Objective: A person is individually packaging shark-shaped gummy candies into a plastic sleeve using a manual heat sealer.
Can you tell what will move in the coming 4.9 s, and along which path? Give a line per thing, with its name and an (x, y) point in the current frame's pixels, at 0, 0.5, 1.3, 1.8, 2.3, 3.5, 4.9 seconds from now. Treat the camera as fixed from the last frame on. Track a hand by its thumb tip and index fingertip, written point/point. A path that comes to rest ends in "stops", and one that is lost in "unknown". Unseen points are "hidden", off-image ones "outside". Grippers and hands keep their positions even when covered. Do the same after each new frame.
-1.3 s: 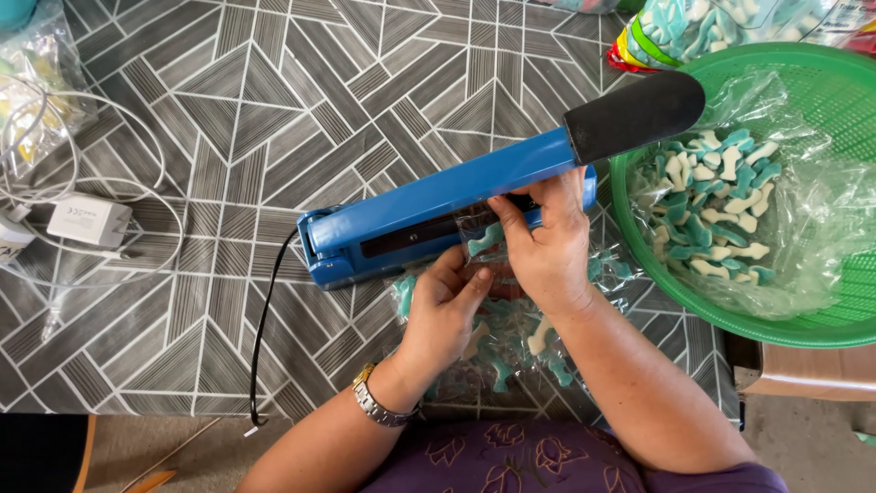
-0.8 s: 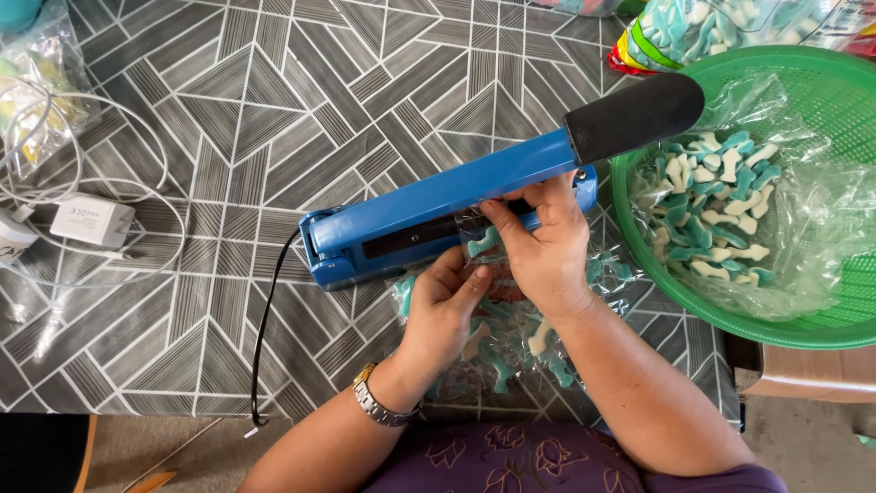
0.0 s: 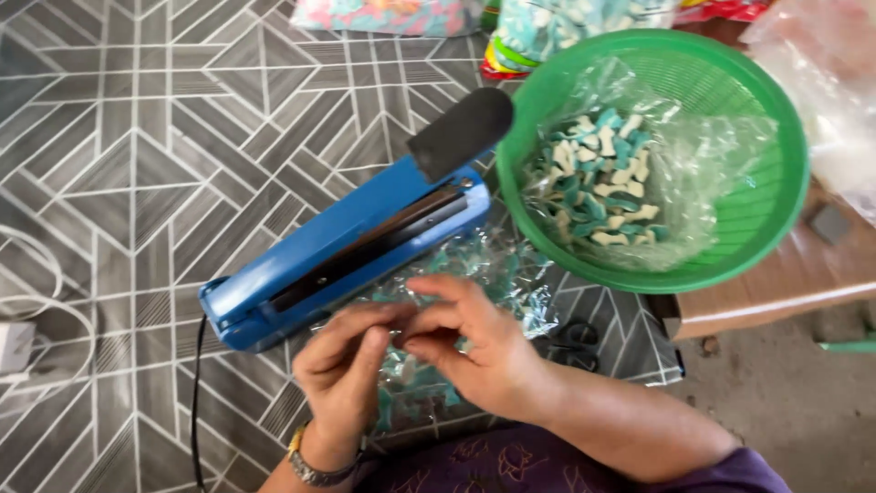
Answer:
clear plastic sleeve: (398, 333) (392, 321) (397, 311) (397, 312) (405, 307) (390, 317) (370, 284)
left hand: (385, 334)/(394, 315) (373, 312)/(377, 306) (385, 312)/(393, 301) (388, 313)/(393, 296) (388, 315)/(387, 293) (379, 304)/(380, 300) (360, 289)/(371, 282)
right hand: (412, 344)/(414, 282) (575, 210)/(596, 219) (414, 269)/(400, 270) (392, 286)/(388, 281) (404, 320)/(406, 288) (401, 309)/(403, 303) (386, 256)/(402, 236)

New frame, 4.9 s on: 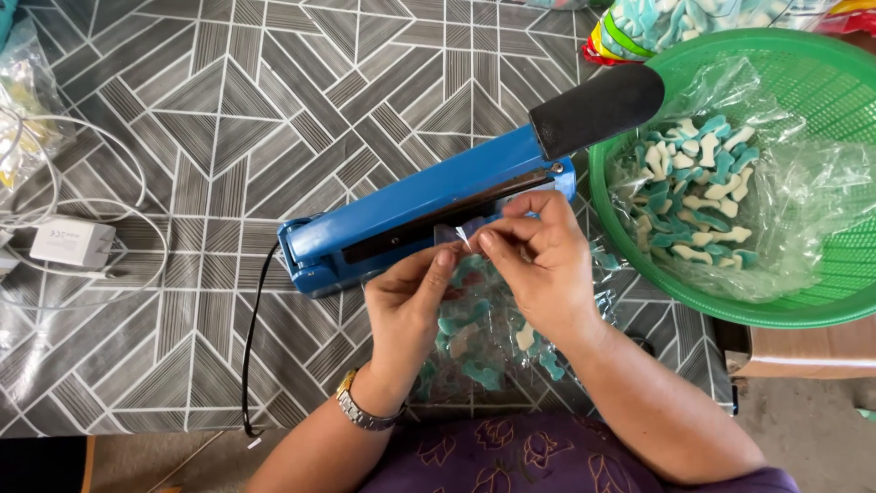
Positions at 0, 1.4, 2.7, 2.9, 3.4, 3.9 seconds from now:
blue heat sealer with black handle: (441, 197) (441, 197) (428, 205) stops
clear plastic sleeve: (461, 249) (453, 238) (456, 232) stops
left hand: (455, 253)/(463, 247) (476, 253)/(473, 280) (467, 250)/(481, 256) (471, 249)/(482, 265) (483, 275)/(478, 266) (479, 284)/(479, 261)
right hand: (482, 225)/(503, 208) (465, 208)/(471, 209) (501, 55)/(525, 43) (501, 67)/(518, 61) (497, 95)/(501, 92) (487, 106)/(496, 103)

